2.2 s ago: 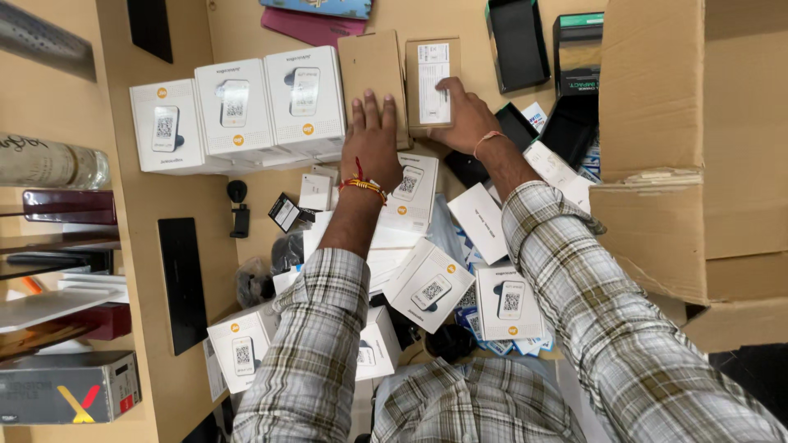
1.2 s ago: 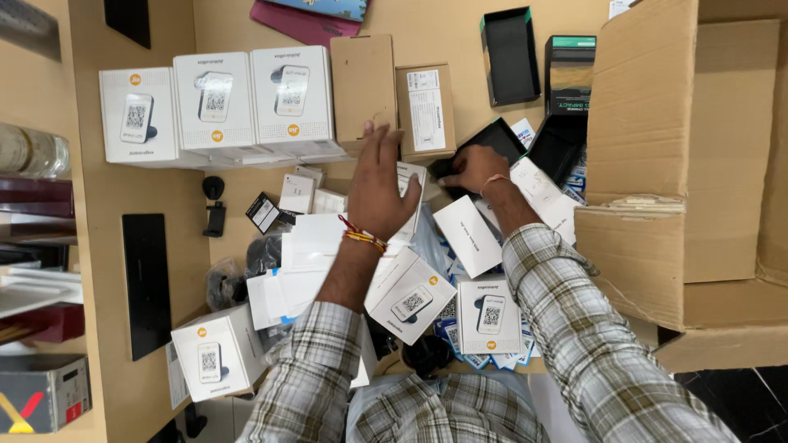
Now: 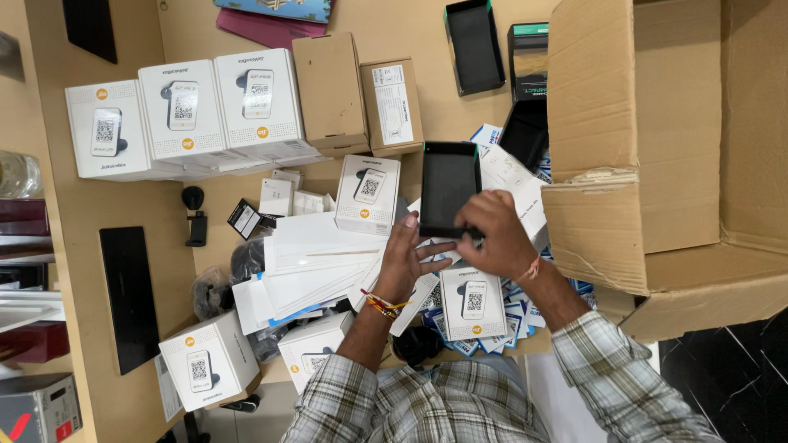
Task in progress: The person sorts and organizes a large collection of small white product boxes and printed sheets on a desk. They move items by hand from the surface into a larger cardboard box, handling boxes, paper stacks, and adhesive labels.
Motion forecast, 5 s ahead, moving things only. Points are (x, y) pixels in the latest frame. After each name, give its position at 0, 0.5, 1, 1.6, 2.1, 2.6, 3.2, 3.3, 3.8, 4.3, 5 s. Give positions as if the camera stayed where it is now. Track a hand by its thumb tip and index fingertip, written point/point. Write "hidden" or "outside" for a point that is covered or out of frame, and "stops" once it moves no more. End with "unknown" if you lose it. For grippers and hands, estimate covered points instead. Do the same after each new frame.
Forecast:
black and green box lid: (449, 188) (425, 234) (415, 249) (417, 280) (413, 288) (436, 311) (421, 312) (422, 311) (407, 314) (406, 310) (408, 305)
black, green and gold box lid: (474, 47) (474, 47) (480, 74) (472, 224) (446, 286) (465, 304) (450, 305) (451, 305) (436, 306) (454, 291) (451, 291)
left hand: (412, 223)/(420, 218) (415, 274)/(410, 250) (412, 297)/(402, 263) (402, 331)/(408, 266) (430, 317)/(419, 266) (450, 320)/(422, 263) (432, 303)/(414, 266) (434, 305)/(410, 267) (416, 296)/(408, 262) (412, 288)/(402, 258) (411, 282)/(398, 254)
right hand: (468, 240)/(465, 230) (465, 117)/(461, 103) (475, 124)/(470, 124) (537, 236)/(537, 214) (457, 329)/(481, 272) (455, 341)/(470, 273) (447, 340)/(463, 282) (450, 339)/(460, 286) (435, 349)/(450, 283) (447, 343)/(461, 279) (459, 326)/(470, 274)

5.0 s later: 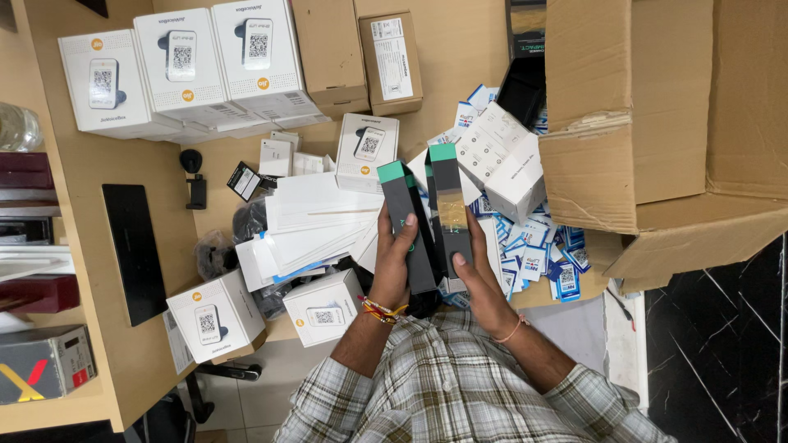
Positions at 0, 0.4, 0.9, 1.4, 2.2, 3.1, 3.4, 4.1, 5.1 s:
black and green box lid: (408, 226) (414, 227) (414, 248) (434, 250) (398, 261) (348, 234) (358, 242) (371, 261) (364, 252)
black, green and gold box lid: (449, 218) (476, 210) (447, 246) (471, 247) (496, 250) (427, 212) (434, 180) stops
black box base tray: (522, 89) (522, 89) (522, 89) (522, 89) (522, 89) (522, 89) (522, 89) (520, 74) (393, 232)
left hand: (410, 217)/(395, 195) (416, 221)/(403, 192) (438, 253)/(403, 197) (465, 298)/(425, 209) (402, 244)/(411, 206) (326, 219)/(356, 204) (341, 232)/(359, 223) (359, 244)/(370, 234) (350, 249)/(380, 232)
right hand: (457, 254)/(467, 209) (474, 263)/(485, 211) (448, 310)/(461, 223) (442, 311)/(472, 212) (518, 268)/(469, 218) (433, 212)/(449, 185) (469, 120)/(479, 101) (459, 90)/(481, 110) (473, 242)/(461, 226)

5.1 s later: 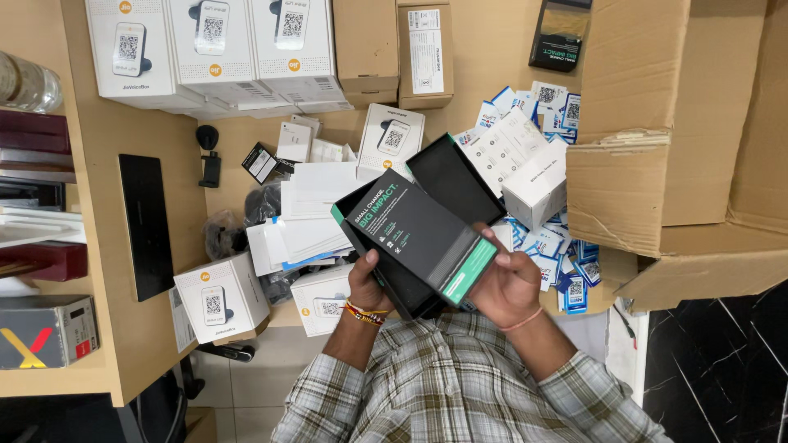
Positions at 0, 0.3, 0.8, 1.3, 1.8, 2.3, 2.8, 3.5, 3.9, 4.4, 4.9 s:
black and green box lid: (382, 252) (395, 245) (415, 258) (429, 261) (421, 239) (471, 59) (423, 45) (425, 37) stops
black box base tray: (421, 237) (441, 259) (451, 280) (454, 276) hidden hidden hidden hidden hidden hidden hidden
black and gold Big Impact box base: (560, 32) (560, 32) (560, 32) (560, 32) (560, 32) (560, 32) (560, 32) (560, 32) (565, 1) (557, 10) (501, 22)
left hand: (374, 251)/(404, 235) (417, 269)/(418, 233) (437, 271)/(420, 220) (457, 295)/(429, 221) (420, 229)/(409, 211) (423, 243)/(422, 225) (414, 250)/(412, 237) (395, 257)/(394, 247) (389, 261)/(387, 249) (405, 245)/(397, 231) (438, 180)/(424, 181)
right hand: (505, 257)/(492, 238) (441, 317)/(466, 246) (435, 319)/(443, 248) (420, 344)/(461, 230) (439, 292)/(457, 238) (491, 97)/(494, 89) (441, 83)/(456, 77) (511, 67)/(535, 36) (515, 65)/(531, 54) (532, 55)/(570, 25) (528, 35)/(535, 34)

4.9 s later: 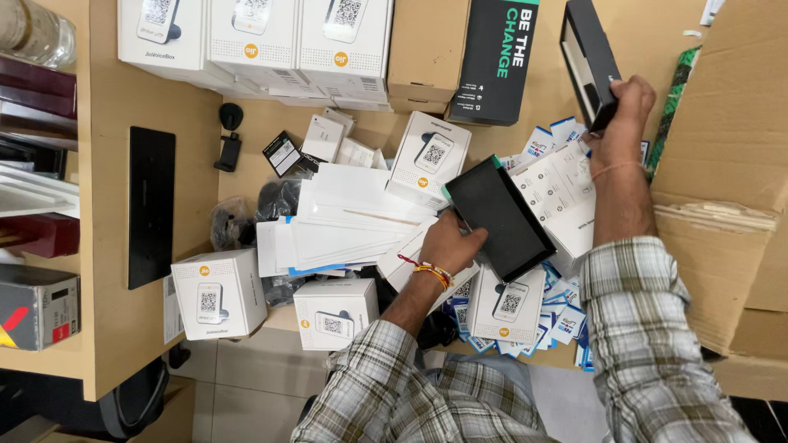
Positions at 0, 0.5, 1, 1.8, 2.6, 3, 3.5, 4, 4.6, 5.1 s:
black, green and gold box lid: (499, 218) (449, 285) (447, 341) (447, 371) (531, 102) (494, 80) (495, 108) stops
black and gold Big Impact box base: (590, 64) (505, 298) (504, 390) (492, 439) (537, 103) (500, 76) (501, 95) stops
white Jio QR product box: (430, 158) (430, 158) (430, 158) (430, 158) (430, 158) (430, 158) (430, 158) (427, 173) (297, 192) (412, 309)
left hand: (483, 231)/(464, 225) (460, 313)/(480, 277) (445, 339)/(487, 319) (454, 391)/(504, 377) (404, 375)/(403, 356) (370, 365)/(367, 349) (389, 290)/(372, 263) (450, 253)/(408, 192) (308, 257)/(237, 222) (388, 394)/(352, 315)
right hand: (622, 87)/(624, 83) (492, 371)/(531, 295) outside/(543, 374) outside/(511, 428) (553, 147)/(569, 117) (515, 120)/(535, 77) (488, 349)/(491, 335) (510, 416)/(511, 403) (500, 394)/(501, 381) (399, 341)/(452, 301)

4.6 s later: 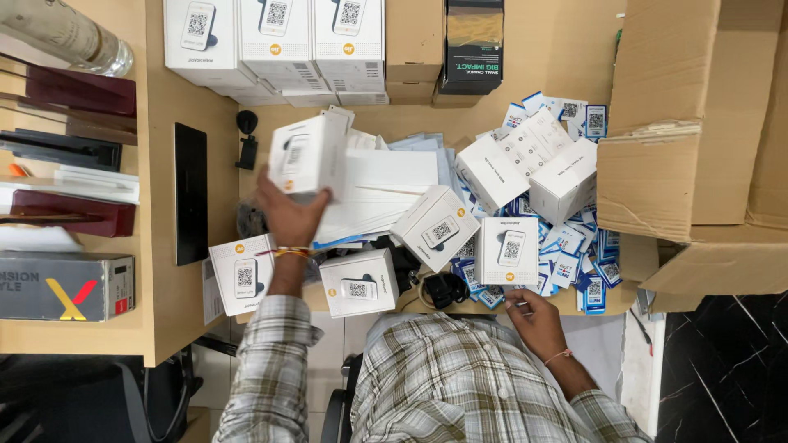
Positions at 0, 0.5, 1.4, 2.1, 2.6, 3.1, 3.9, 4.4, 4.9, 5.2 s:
white Jio QR product box: (307, 155) (418, 222) (445, 256) (415, 223) (246, 141) (244, 131) (273, 125) stops
white Jio QR product box: (436, 228) (436, 228) (436, 228) (436, 228) (436, 228) (436, 228) (431, 231) (232, 130) (232, 119) (253, 119)
black phone mount: (246, 140) (246, 140) (299, 121) (331, 150) stops
left hand: (326, 192)/(264, 168) (410, 278)/(372, 217) (321, 125)/(302, 120) (378, 211)/(363, 173) (232, 156)/(238, 155) (248, 146)/(256, 155) (420, 243)/(397, 227) (206, 153)/(218, 153) (228, 147)/(253, 142) (303, 154)/(291, 143)
right hand: (507, 306)/(506, 297) (413, 244)/(452, 208) (449, 274)/(481, 236) (428, 239)/(442, 212) (394, 247)/(395, 235) (452, 279)/(452, 269) (468, 275)/(481, 253) (492, 291)/(499, 280) (489, 292)/(498, 281) (484, 292)/(492, 283)

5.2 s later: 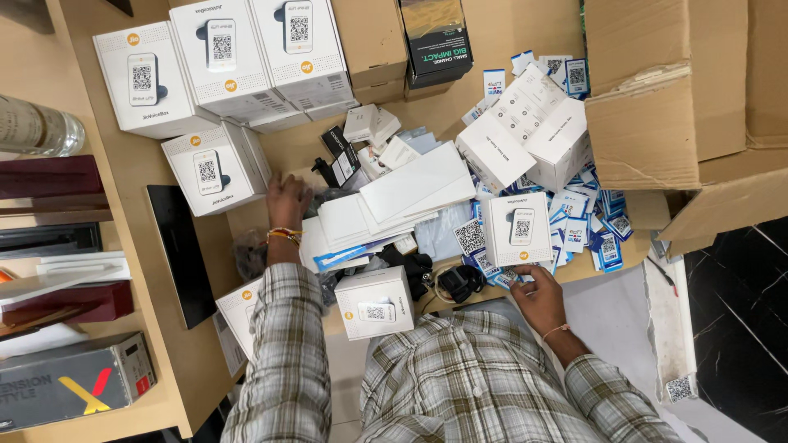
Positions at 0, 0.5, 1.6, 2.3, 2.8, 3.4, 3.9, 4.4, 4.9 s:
white Jio QR product box: (517, 229) (521, 230) (203, 169) (196, 162) stops
stack of white sheets: (387, 207) (387, 207) (387, 207) (387, 207) (387, 207) (417, 194) (402, 205) (403, 203) (408, 200)
black phone mount: (324, 170) (324, 170) (324, 170) (324, 170) (341, 134) (425, 94) (397, 103) stops
black battery with white label: (343, 165) (343, 165) (343, 165) (343, 165) (389, 152) (437, 139) (410, 112) stops
small white accessory box: (361, 123) (361, 123) (361, 123) (361, 123) (370, 111) (458, 90) stops
left hand: (296, 180)/(280, 170) (347, 212)/(340, 203) (181, 203)/(203, 192) (230, 216)/(232, 212) (370, 134)/(332, 122) (458, 145)/(435, 113) (432, 166)/(401, 145) (387, 185)/(356, 159) (386, 190)/(365, 164)
right hand: (510, 282)/(515, 270) (495, 267)/(557, 224) (472, 285)/(473, 270) (480, 286)/(481, 270) (508, 293)/(513, 280) (509, 254)/(526, 234) (492, 288)/(517, 269) (512, 262)/(525, 253) (552, 143)/(579, 150)

